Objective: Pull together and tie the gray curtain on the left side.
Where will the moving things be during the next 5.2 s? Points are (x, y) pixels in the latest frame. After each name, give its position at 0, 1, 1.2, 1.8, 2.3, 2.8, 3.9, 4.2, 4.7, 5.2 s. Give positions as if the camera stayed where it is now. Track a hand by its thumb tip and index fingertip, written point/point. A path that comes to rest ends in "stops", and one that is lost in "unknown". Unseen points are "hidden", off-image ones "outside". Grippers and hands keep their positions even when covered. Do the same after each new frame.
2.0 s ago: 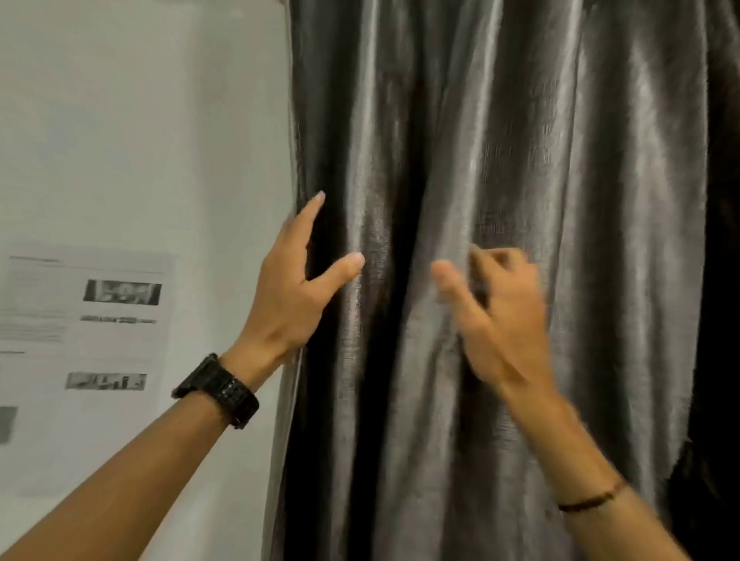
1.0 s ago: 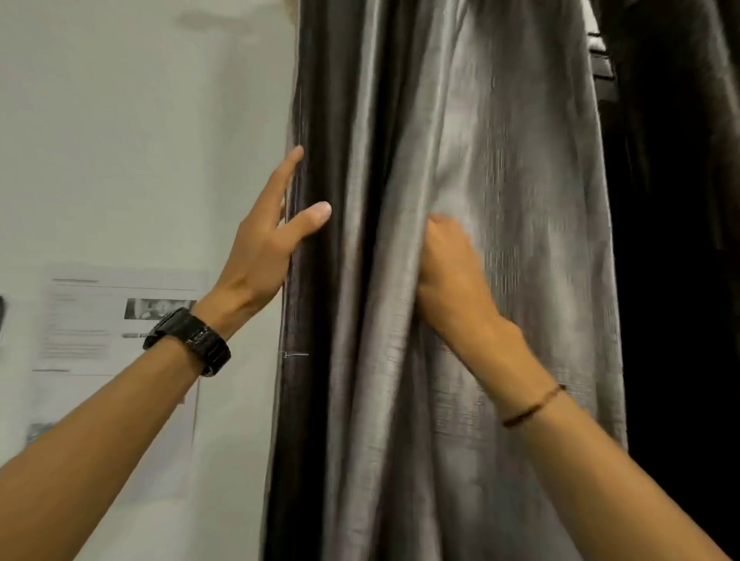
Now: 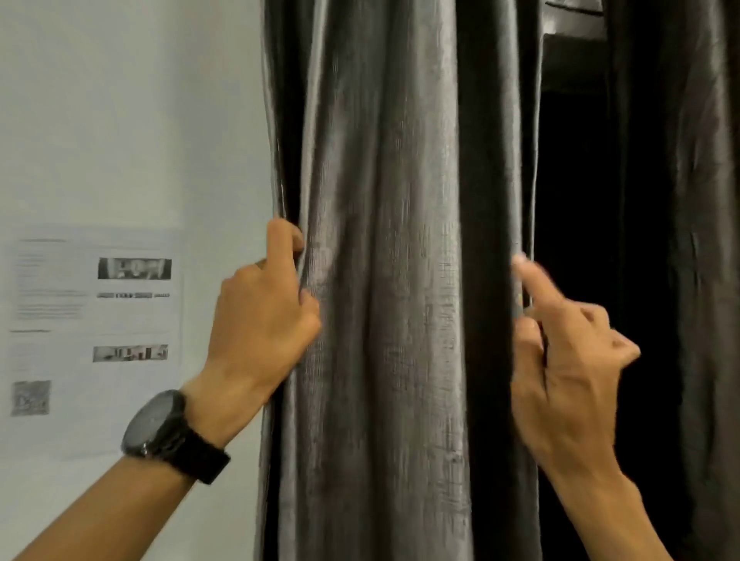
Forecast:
gray curtain: (405, 278) (433, 279) (390, 289) (318, 384) (352, 453) (356, 505) (360, 495) (356, 493) (359, 504) (349, 549)
left hand: (297, 294)/(300, 251) (391, 287)/(357, 230) (364, 268)/(292, 178) (313, 338)/(315, 268) (384, 487)/(349, 410) outside outside outside outside outside
right hand: (524, 321)/(528, 258) (476, 276)/(511, 229) (430, 269)/(425, 215) (349, 329)/(334, 268) outside/(336, 486) outside outside outside outside outside

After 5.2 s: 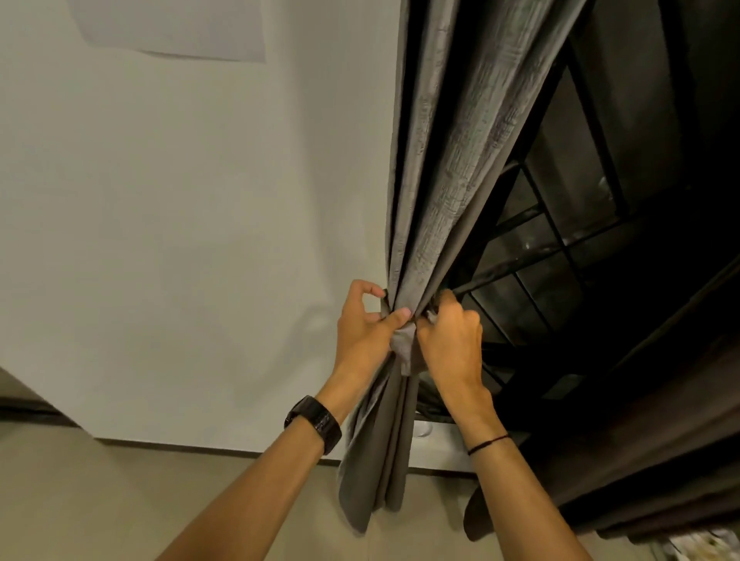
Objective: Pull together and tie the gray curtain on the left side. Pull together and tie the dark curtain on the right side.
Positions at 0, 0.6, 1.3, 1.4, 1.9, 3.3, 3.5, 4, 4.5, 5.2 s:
gray curtain: (437, 197) (454, 203) (455, 201) (458, 201) (469, 204) (458, 218) (445, 213) (433, 216) hidden hidden
gray fabric tieback: (404, 338) (426, 343) (439, 324) (445, 326) (452, 329) (403, 358) (395, 349) (398, 329) (474, 314) hidden
left hand: (407, 310)/(389, 300) (420, 351)/(433, 325) (433, 319)/(442, 321) (434, 318)/(447, 318) (424, 339)/(425, 343) (406, 350)/(405, 350) (401, 346)/(397, 345) (371, 313)/(364, 316) (646, 212)/(675, 121) unknown
right hand: (423, 312)/(432, 306) (450, 322)/(447, 332) (435, 361)/(423, 337) (440, 364)/(427, 333) (462, 331)/(462, 322) (395, 366)/(417, 366) (410, 365)/(411, 348) (438, 359)/(439, 350) (677, 216)/outside outside

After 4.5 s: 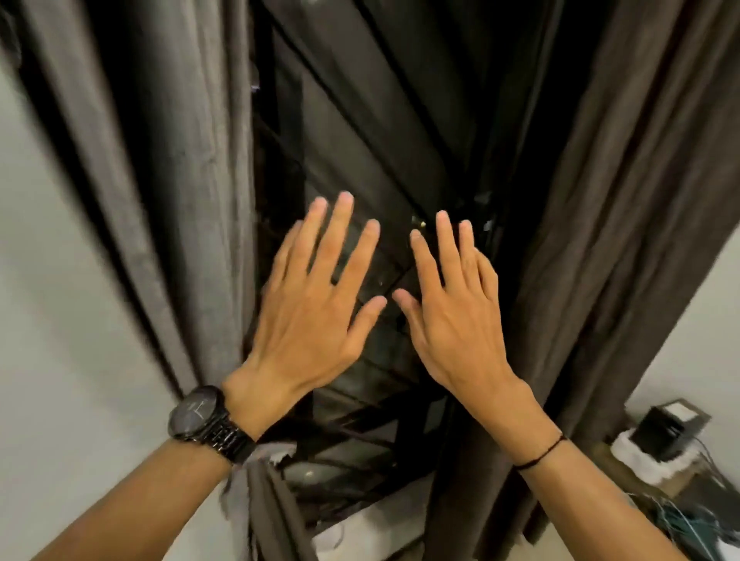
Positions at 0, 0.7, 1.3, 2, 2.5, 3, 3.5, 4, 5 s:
dark brown curtain: (601, 243) outside outside outside outside outside outside outside (588, 147)
left hand: (378, 293)/(363, 221) (678, 12)/outside outside outside outside outside outside (539, 9)/(546, 20) (536, 193)/(542, 145)
right hand: (402, 287)/(427, 234) (699, 58)/(706, 32) outside outside outside outside outside (588, 80)/outside (491, 255)/(544, 162)

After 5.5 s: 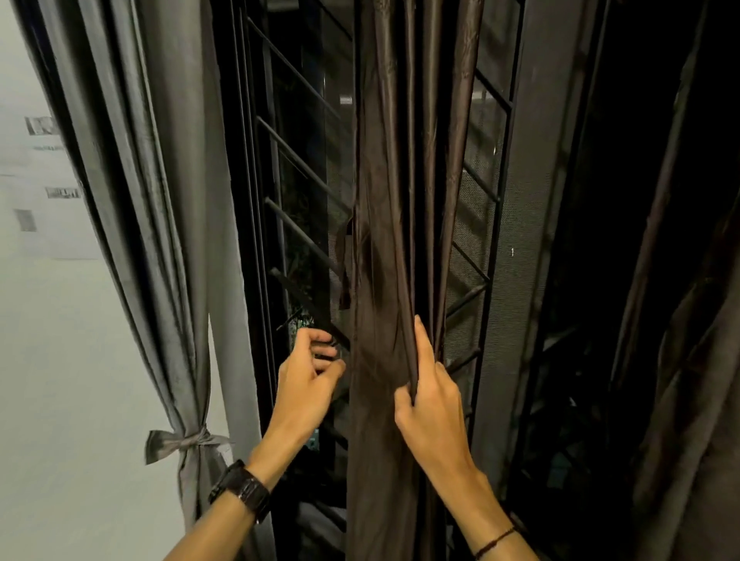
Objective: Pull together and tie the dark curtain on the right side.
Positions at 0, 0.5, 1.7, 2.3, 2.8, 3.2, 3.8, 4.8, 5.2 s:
dark brown curtain: (405, 278) (406, 256) (393, 210) (389, 227) (365, 216) (378, 216) (384, 244) (390, 219) (390, 227)
dark brown fabric tieback: (345, 260) (346, 260) hidden (431, 300) (416, 214) (379, 216) (345, 203) (383, 216) (387, 231)
left hand: (338, 360)/(331, 340) (377, 305)/(351, 279) (423, 244)/(393, 211) (390, 248)/(366, 217) (377, 229)/(355, 228) (382, 233)/(361, 236) (386, 251)/(369, 231) (390, 229)/(396, 238) (371, 231)/(394, 233)
right hand: (403, 385)/(421, 314) (393, 408)/(406, 334) (356, 396)/(356, 330) (408, 211)/(389, 204) (406, 212)/(399, 206) (372, 208)/(355, 202) (372, 174)/(347, 194) (385, 217)/(378, 200) (405, 236)/(385, 208)

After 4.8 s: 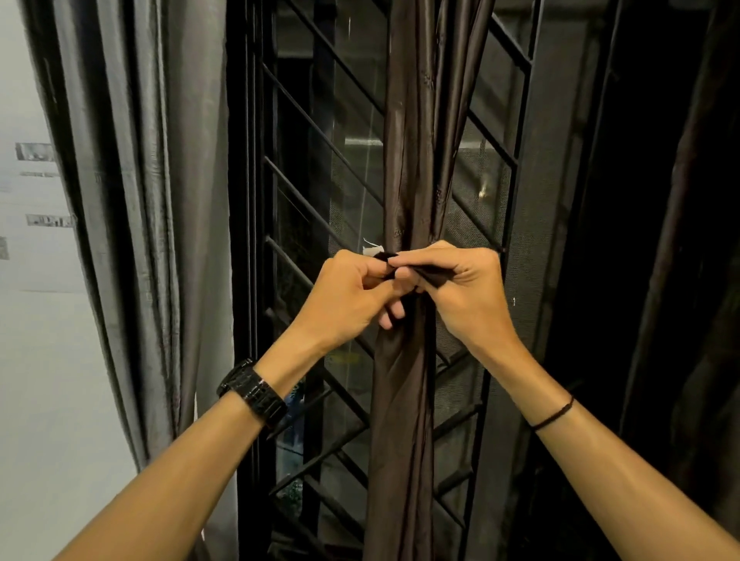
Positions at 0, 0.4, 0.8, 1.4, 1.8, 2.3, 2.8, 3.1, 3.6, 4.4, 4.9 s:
dark brown curtain: (410, 272) (406, 279) (389, 266) (377, 276) (666, 366) stops
dark brown curtain: (688, 301) (688, 301) (688, 301) (688, 301) (688, 301) (688, 301) (688, 301) outside (685, 137) (612, 208) (628, 260)
dark brown fabric tieback: (399, 266) (401, 281) (394, 276) (379, 267) (425, 276) stops
left hand: (405, 280)/(412, 290) (384, 281)/(409, 283) (385, 270)/(373, 271) (373, 230)/(362, 272) (394, 242)/(396, 214) outside outside outside (718, 125)/outside (719, 144)/(704, 79) (697, 265)/(662, 196)
right hand: (403, 269)/(397, 251) (420, 287)/(404, 259) (416, 273)/(416, 280) (415, 251)/(408, 261) (461, 290)/(458, 240) outside outside outside outside/(714, 112) (737, 172)/(716, 143) (728, 309)/(733, 246)

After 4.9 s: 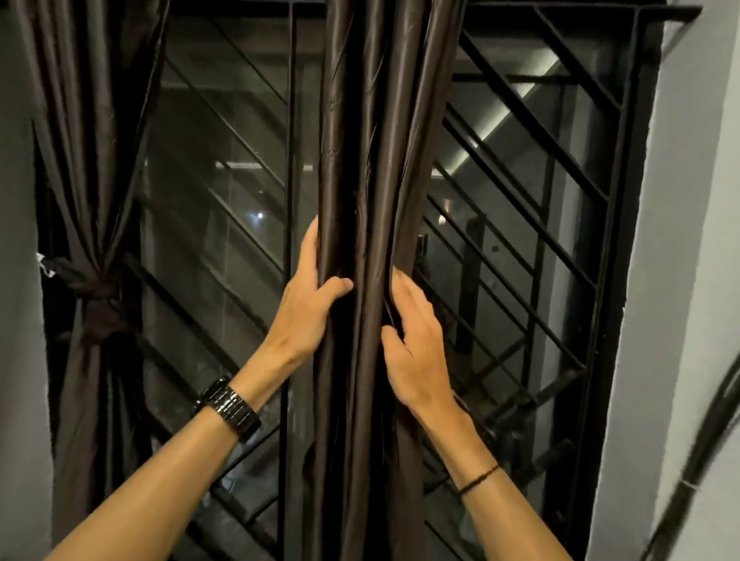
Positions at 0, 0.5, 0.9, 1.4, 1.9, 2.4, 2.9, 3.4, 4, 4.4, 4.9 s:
dark brown curtain: (364, 278) (372, 361) (379, 368) (376, 364) (359, 382) (346, 399) (373, 396) (401, 386) (412, 386) (414, 386) (445, 383)
dark brown fabric tieback: (309, 468) (309, 468) (334, 470) (361, 471) (387, 472) (390, 468) (350, 467) (372, 469) (409, 464) (409, 476) (436, 478)
left hand: (347, 280)/(328, 217) (358, 381)/(374, 364) (350, 467)/(336, 454) (376, 471)/(382, 453) (362, 474)/(361, 454) (342, 461)/(340, 455) (361, 476)/(351, 477) (375, 504)/(373, 472) (423, 476)/(383, 451) (437, 501)/(397, 441) (425, 483)/(419, 443)
right hand: (386, 321)/(384, 262) (317, 469)/(390, 377) (372, 514)/(399, 439) (328, 525)/(342, 479) (384, 479)/(364, 431) (366, 481)/(410, 493) (328, 497)/(353, 468) (371, 467)/(382, 459) (419, 454)/(400, 446) (415, 471)/(409, 458) (437, 501)/(432, 501)

